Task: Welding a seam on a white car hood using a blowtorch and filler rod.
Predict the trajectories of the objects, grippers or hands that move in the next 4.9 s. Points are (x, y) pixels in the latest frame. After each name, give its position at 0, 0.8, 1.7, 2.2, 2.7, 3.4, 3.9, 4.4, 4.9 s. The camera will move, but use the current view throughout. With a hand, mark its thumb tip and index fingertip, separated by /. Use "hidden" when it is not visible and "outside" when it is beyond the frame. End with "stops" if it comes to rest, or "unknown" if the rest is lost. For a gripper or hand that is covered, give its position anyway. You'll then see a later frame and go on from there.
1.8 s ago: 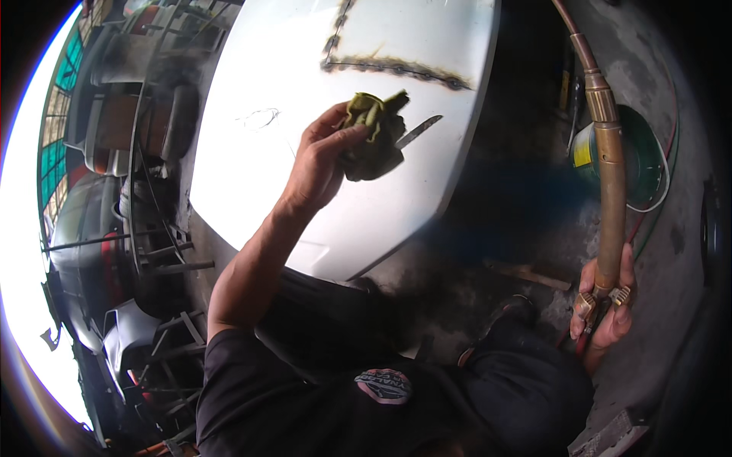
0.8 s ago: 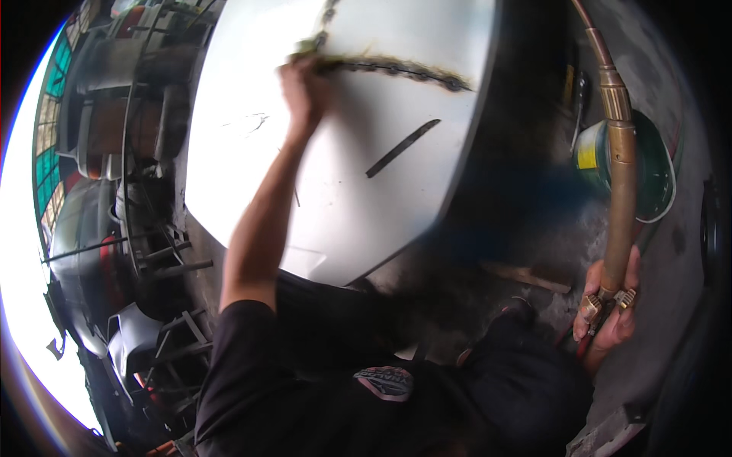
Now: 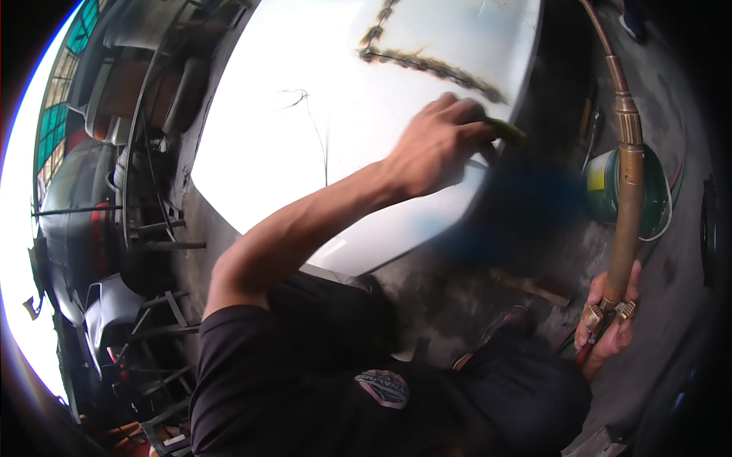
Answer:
brass welding torch: (630, 160) (620, 151) (620, 154) (619, 156) (617, 157) (630, 164) (631, 161) (510, 158) (424, 137)
green rag: (494, 129) (346, 125) stops
flat metal blade: (471, 163) (456, 158) (375, 25) (375, 26) (379, 25) (414, 35) (395, 28) (402, 33) (405, 31)
left hand: (465, 143)/(488, 141) (433, 155)/(436, 154) (380, 28)/(382, 29) (377, 26)/(380, 28) (379, 28)/(385, 28) (406, 25)/(403, 22) (386, 16)/(391, 11) (383, 21)/(385, 22) (387, 12)/(407, 18)
right hand: (630, 322)/(635, 248) (628, 315)/(629, 241) (627, 317)/(631, 246) (628, 317)/(631, 246) (627, 319)/(630, 246) (628, 309)/(629, 243) (629, 315)/(632, 249) (603, 319)/(586, 244) (495, 269)/(480, 205)

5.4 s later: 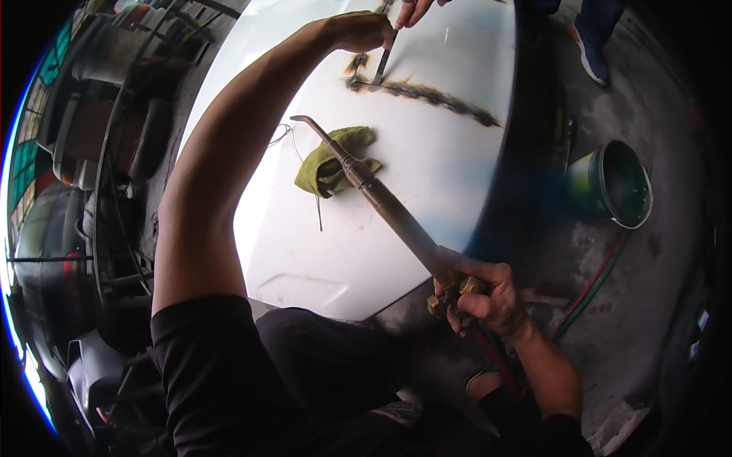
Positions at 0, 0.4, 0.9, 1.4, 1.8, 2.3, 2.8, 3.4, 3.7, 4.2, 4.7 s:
brass welding torch: (377, 194) (410, 172) (435, 138) (460, 121) (468, 108) (459, 129) (449, 126) (485, 110) (474, 121) (489, 129) (445, 151)
green rag: (334, 162) (334, 162) (358, 184) (355, 183) (355, 175) (302, 99) (316, 82) (321, 80) (328, 78) (321, 83) (321, 83)
coiled filler wire: (278, 134) (278, 134) (278, 134) (194, 186) (307, 255) (261, 151) (278, 153) (303, 160) (306, 155) (313, 195) (320, 199)
left hand: (370, 38)/(390, 47) (323, 7)/outside (321, 169)/(332, 149) (206, 147)/(211, 147) (340, 204)/(345, 203) (287, 104)/(290, 107) (305, 103)/(306, 109) (314, 104)/(321, 103) (319, 99)/(325, 104) (292, 135)/(296, 132) (301, 140)/(303, 136)
right hand: (462, 302)/(437, 256) (490, 283)/(470, 230) (524, 270)/(501, 205) (553, 273)/(521, 201) (556, 270)/(529, 193) (537, 289)/(518, 210) (528, 284)/(509, 208) (574, 272)/(544, 196) (561, 278)/(533, 202) (572, 265)/(541, 205) (520, 237)/(493, 201)

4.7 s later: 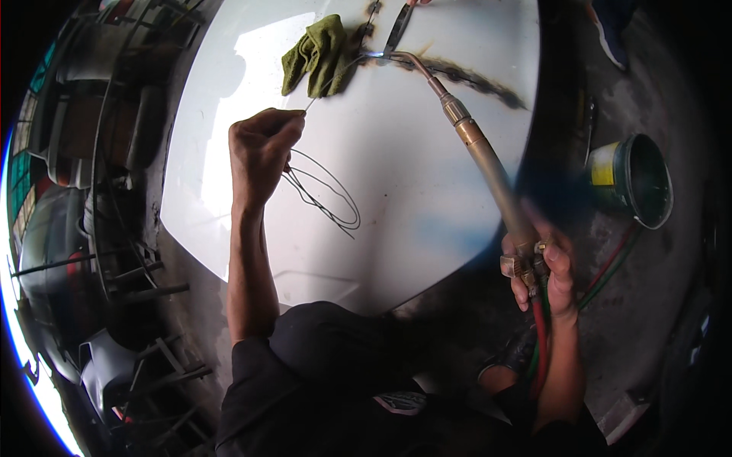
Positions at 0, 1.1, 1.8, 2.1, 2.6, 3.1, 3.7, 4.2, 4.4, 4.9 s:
brass welding torch: (471, 137) (464, 134) (508, 124) (484, 128) (473, 126) stops
right hand: (554, 244)/(523, 198) (541, 239)/(517, 192) (609, 257)/(572, 192) (573, 234)/(544, 185) (563, 227)/(533, 182) stops

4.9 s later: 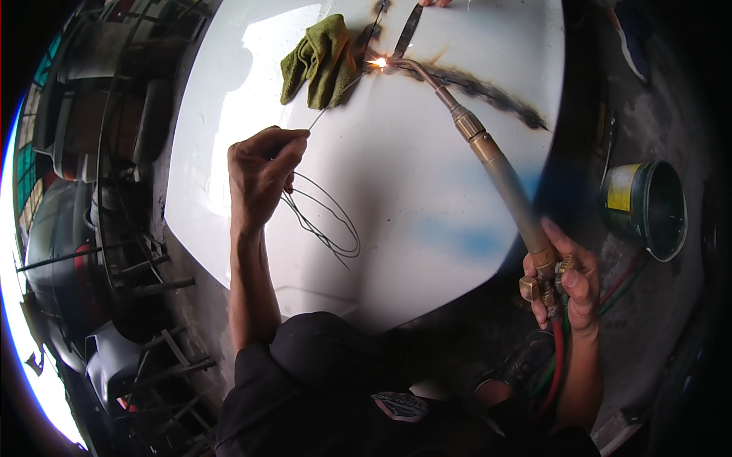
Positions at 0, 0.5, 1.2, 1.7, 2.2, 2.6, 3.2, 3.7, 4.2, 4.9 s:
brass welding torch: (486, 151) (485, 151) (485, 151) (483, 150) (483, 149) (556, 167) (623, 321) (653, 314) (657, 293) (663, 266)
green rag: (319, 62) (319, 62) (319, 62) (319, 62) (319, 62) (319, 62) (319, 62) (315, 45) (344, 71) (431, 218)
coiled filler wire: (324, 216) (325, 216) (325, 216) (325, 215) (324, 213) (348, 293) hidden hidden hidden hidden
left hand: (299, 141)/(306, 138) (299, 141)/(306, 138) (298, 140)/(306, 137) (299, 140)/(306, 137) (299, 139)/(306, 135) (361, 215)/(371, 207) (494, 314)/(510, 304) (348, 45)/(334, 24) (381, 83)/(377, 55) (438, 252)/(465, 233)
right hand: (570, 272)/(544, 218) (569, 275)/(544, 219) (567, 273)/(544, 217) (567, 273)/(543, 217) (566, 271)/(543, 216) (635, 288)/(603, 261) (661, 396)/(651, 382) (662, 371)/(641, 372) (656, 366)/(632, 373) (647, 359)/(631, 353)

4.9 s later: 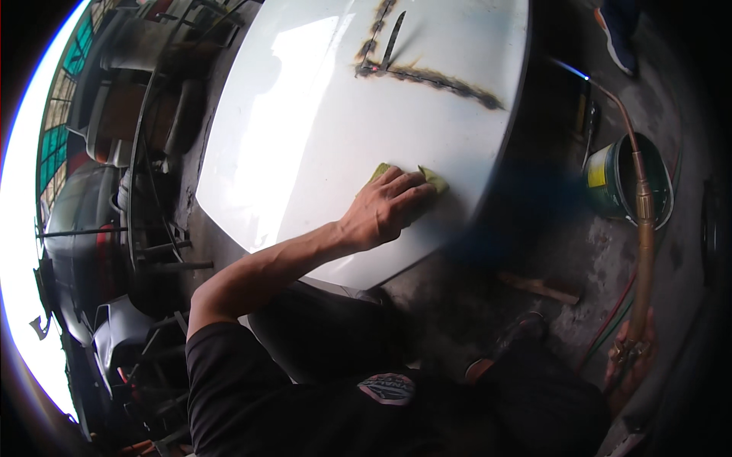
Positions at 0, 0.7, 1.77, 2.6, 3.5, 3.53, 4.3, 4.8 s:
brass welding torch: (646, 233) (646, 218) (640, 245) (642, 185) hidden hidden (656, 159) (650, 205)
green rag: (412, 179) (446, 190) (532, 232) hidden hidden hidden hidden (525, 223)
wooden-handled wire brush: (540, 288) (540, 288) (540, 288) (365, 99) (323, 81) (337, 84) (556, 236) (556, 270)
left hand: (416, 205)/(434, 184) (442, 218)/(467, 199) (511, 233)/(529, 223) (341, 131)/(345, 110) (318, 113)/(324, 96) (322, 114)/(328, 98) (499, 259)/(518, 224) (522, 216)/(527, 191)
right hand: (640, 332)/(622, 327) (640, 341)/(645, 296) (642, 339)/(642, 272) (640, 341)/(650, 272) unknown

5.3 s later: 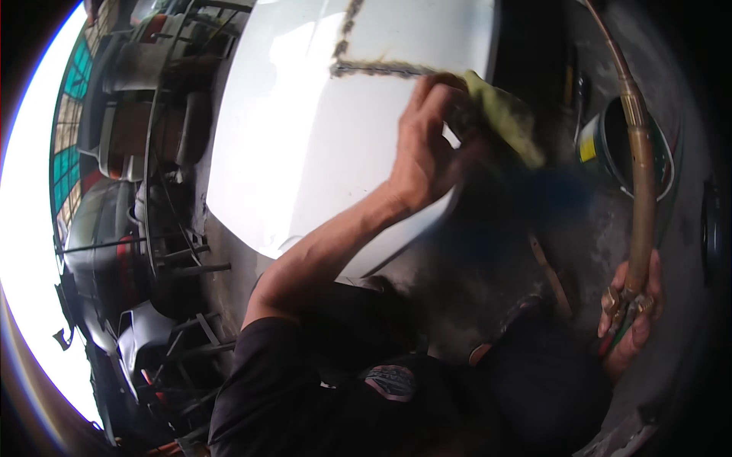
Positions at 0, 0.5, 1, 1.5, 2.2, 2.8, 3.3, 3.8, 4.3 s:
brass welding torch: (640, 143) (625, 126) (625, 125) (625, 134) (612, 128) (641, 141) (629, 134) (641, 135) (637, 135)
green rag: (494, 114) (303, 61) (371, 65) (221, 109) (388, 73) (233, 88) (293, 69) (245, 90) (264, 95)
left hand: (460, 127)/(453, 102) (326, 78)/(331, 63) (335, 81)/(346, 68) (217, 106)/(215, 95) (351, 84)/(362, 70) (234, 88)/(237, 77) (288, 77)/(289, 62) (241, 92)/(237, 80) (256, 96)/(251, 82)
right hand: (639, 312)/(644, 235) (641, 308)/(645, 231) (638, 309)/(644, 228) (638, 313)/(645, 240) (632, 316)/(642, 235) (635, 328)/(650, 251) (636, 322)/(645, 241) stops

